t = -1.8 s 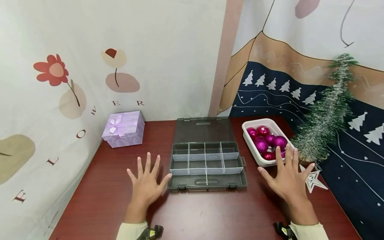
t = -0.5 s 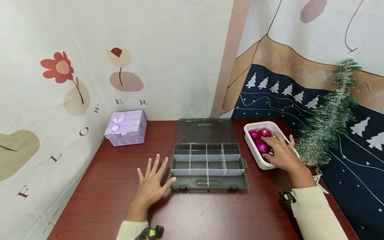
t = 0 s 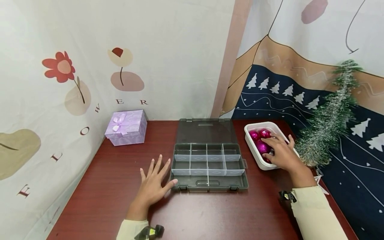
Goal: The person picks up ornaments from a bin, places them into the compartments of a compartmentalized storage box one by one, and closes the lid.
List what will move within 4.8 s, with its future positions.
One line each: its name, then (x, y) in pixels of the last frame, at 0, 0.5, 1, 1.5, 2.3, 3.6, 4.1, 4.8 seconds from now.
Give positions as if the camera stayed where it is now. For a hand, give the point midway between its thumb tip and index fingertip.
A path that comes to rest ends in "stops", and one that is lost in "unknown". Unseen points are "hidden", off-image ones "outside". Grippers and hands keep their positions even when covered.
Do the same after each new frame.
magenta glitter ball ornament: (263, 148) (264, 148) (265, 147) (266, 143) (255, 138) (223, 138) (200, 142) (187, 144)
right hand: (258, 147) (259, 147) (260, 147) (260, 142) (253, 139) (217, 137) (194, 143) (181, 144)

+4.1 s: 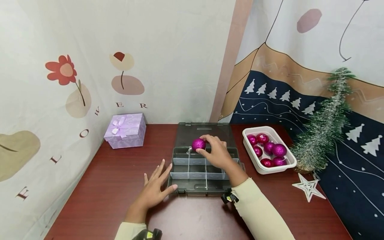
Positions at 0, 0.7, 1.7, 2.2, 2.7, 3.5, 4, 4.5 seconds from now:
magenta glitter ball ornament: (199, 145) (186, 147) (182, 151) (182, 153) stops
right hand: (193, 146) (180, 147) (175, 151) (175, 151) (184, 146) (212, 141) (233, 140) (250, 142)

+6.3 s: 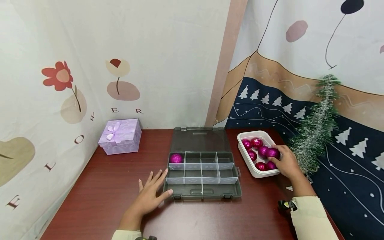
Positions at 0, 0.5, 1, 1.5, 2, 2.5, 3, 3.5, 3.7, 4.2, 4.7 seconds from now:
magenta glitter ball ornament: (273, 154) (267, 150) (255, 145) (236, 144) (223, 144) (212, 146) (203, 148) (196, 151) (194, 153) (193, 156) (192, 158)
right hand: (267, 152) (263, 147) (251, 143) (231, 142) (218, 144) (207, 144) (198, 148) (191, 152) (189, 153) (188, 156) (188, 156)

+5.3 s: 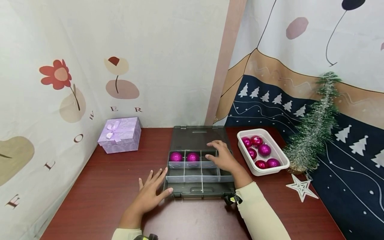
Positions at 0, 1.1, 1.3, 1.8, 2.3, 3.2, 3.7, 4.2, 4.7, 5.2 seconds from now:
magenta glitter ball ornament: (264, 151) (264, 151) (264, 151) (266, 148) (266, 148) (263, 151) (262, 150) (263, 150) (264, 146) (258, 143)
right hand: (201, 151) (241, 145) (246, 145) (255, 143) (258, 145) (256, 147) (256, 149) (258, 149) (260, 144) (254, 141)

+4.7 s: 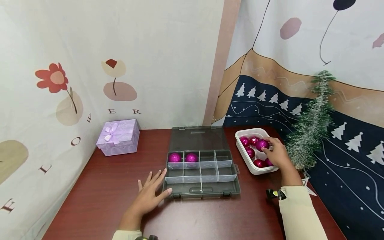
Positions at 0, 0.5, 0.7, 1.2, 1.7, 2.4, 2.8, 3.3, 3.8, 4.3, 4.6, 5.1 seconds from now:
magenta glitter ball ornament: (262, 145) (255, 142) (253, 141) (241, 144) (229, 144) (215, 148) (210, 150) (208, 154) (207, 156) stops
right hand: (258, 143) (252, 141) (248, 141) (235, 144) (224, 144) (211, 147) (206, 150) (204, 154) (203, 155) (206, 153) (212, 151) (234, 145)

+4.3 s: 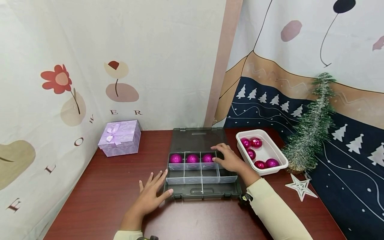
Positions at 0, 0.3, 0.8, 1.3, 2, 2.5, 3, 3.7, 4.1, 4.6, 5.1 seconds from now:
magenta glitter ball ornament: (272, 163) (272, 163) (272, 163) (272, 163) (272, 163) (271, 163) (271, 163) (268, 155) (261, 153) (253, 151) (252, 147)
right hand: (207, 154) (213, 152) (234, 147) (247, 148) (259, 155) (264, 160) (264, 161) (262, 152) (256, 150) (248, 148) (249, 145)

